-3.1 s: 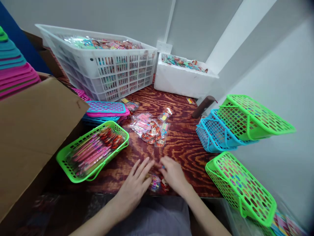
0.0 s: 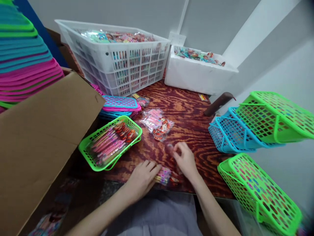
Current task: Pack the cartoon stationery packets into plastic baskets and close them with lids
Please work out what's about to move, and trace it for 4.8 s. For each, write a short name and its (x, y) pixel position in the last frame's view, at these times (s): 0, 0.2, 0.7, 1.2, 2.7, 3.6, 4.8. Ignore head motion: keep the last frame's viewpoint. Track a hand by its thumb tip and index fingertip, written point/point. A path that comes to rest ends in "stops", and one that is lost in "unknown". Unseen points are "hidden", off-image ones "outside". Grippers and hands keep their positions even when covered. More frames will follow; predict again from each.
green plastic basket: (111, 143) (111, 143) (111, 143) (125, 146) (143, 154) stops
bundle of cartoon stationery packets: (163, 176) (159, 175) (160, 178) (168, 150) (146, 146) (142, 146) (141, 146)
left hand: (154, 178)/(161, 168) (153, 174)/(159, 158) (142, 173)/(150, 153) (113, 138)/(111, 143) (138, 141)/(128, 120) (134, 140)/(141, 128) (135, 140)/(133, 144)
right hand: (173, 150)/(174, 152) (160, 169)/(156, 168) (155, 174)/(152, 161) (167, 142)/(164, 139) (147, 136)/(153, 121) (144, 138)/(143, 128) (140, 146)/(141, 134)

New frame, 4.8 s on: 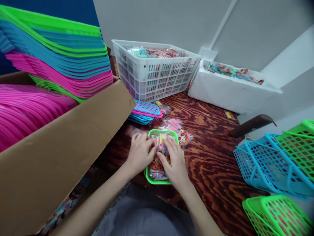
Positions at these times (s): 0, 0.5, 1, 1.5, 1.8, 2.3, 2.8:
left hand: (156, 145)/(153, 148) (156, 139)/(154, 144) (157, 143)/(162, 140) (174, 160)/(172, 143) stops
right hand: (160, 152)/(162, 141) (163, 154)/(162, 143) (163, 154)/(164, 141) (175, 148)/(173, 139) (157, 119)/(153, 114) (145, 99)/(142, 98) (30, 105)/(64, 112)

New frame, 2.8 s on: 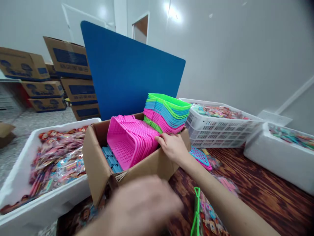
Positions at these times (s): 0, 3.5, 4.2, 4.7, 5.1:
green perforated lid: hidden (140, 146) (169, 190) outside outside
stack of pink baskets: (132, 140) (174, 209) (168, 204) (174, 197) (174, 197)
left hand: (153, 192)/(170, 168) (135, 139)/(138, 142) unknown
right hand: (156, 136)/(160, 141) (199, 191)/(211, 185) (202, 193)/(210, 183) outside/(232, 219) outside/(269, 227)

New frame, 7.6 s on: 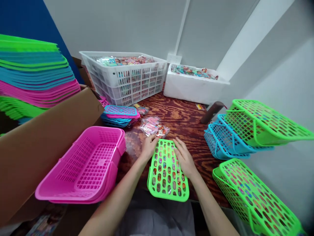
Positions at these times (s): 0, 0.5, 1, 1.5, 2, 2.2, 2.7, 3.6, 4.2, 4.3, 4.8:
green plastic basket: (168, 172) (172, 169) (174, 172) (173, 170) (176, 176) (176, 174) (174, 171) (180, 166) (177, 164) (178, 163) (180, 160)
left hand: (158, 138)/(157, 143) (160, 139)/(160, 143) (161, 137)/(161, 143) (165, 136)/(160, 142) (165, 143)/(165, 139) (174, 166)/(175, 154) (159, 164)/(155, 152) (167, 165)/(169, 155) (164, 153)/(162, 144) (166, 148)/(163, 144) (167, 142)/(168, 140)
right hand: (175, 148)/(173, 140) (181, 144)/(176, 145) (179, 143)/(176, 141) (177, 138)/(176, 140) (187, 152)/(183, 148) (186, 168)/(187, 158) (189, 182)/(189, 172) (188, 160)/(187, 155) (184, 147)/(184, 150) (184, 143)/(185, 149) (183, 142)/(182, 146)

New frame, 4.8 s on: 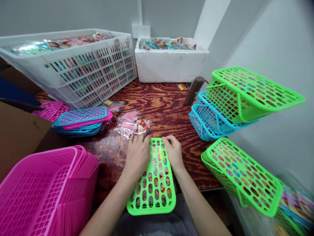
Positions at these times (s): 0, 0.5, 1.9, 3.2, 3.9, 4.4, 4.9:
left hand: (147, 143)/(149, 139) (165, 152)/(164, 136) (162, 143)/(169, 142) (171, 141)/(167, 140) (169, 141)/(166, 143) (138, 139)/(135, 147) (137, 141)/(135, 146)
right hand: (164, 138)/(165, 142) (170, 145)/(168, 144) (169, 197)/(172, 173) (179, 186)/(177, 190) (173, 165)/(172, 173) (172, 169)/(171, 170) (171, 163)/(172, 144)

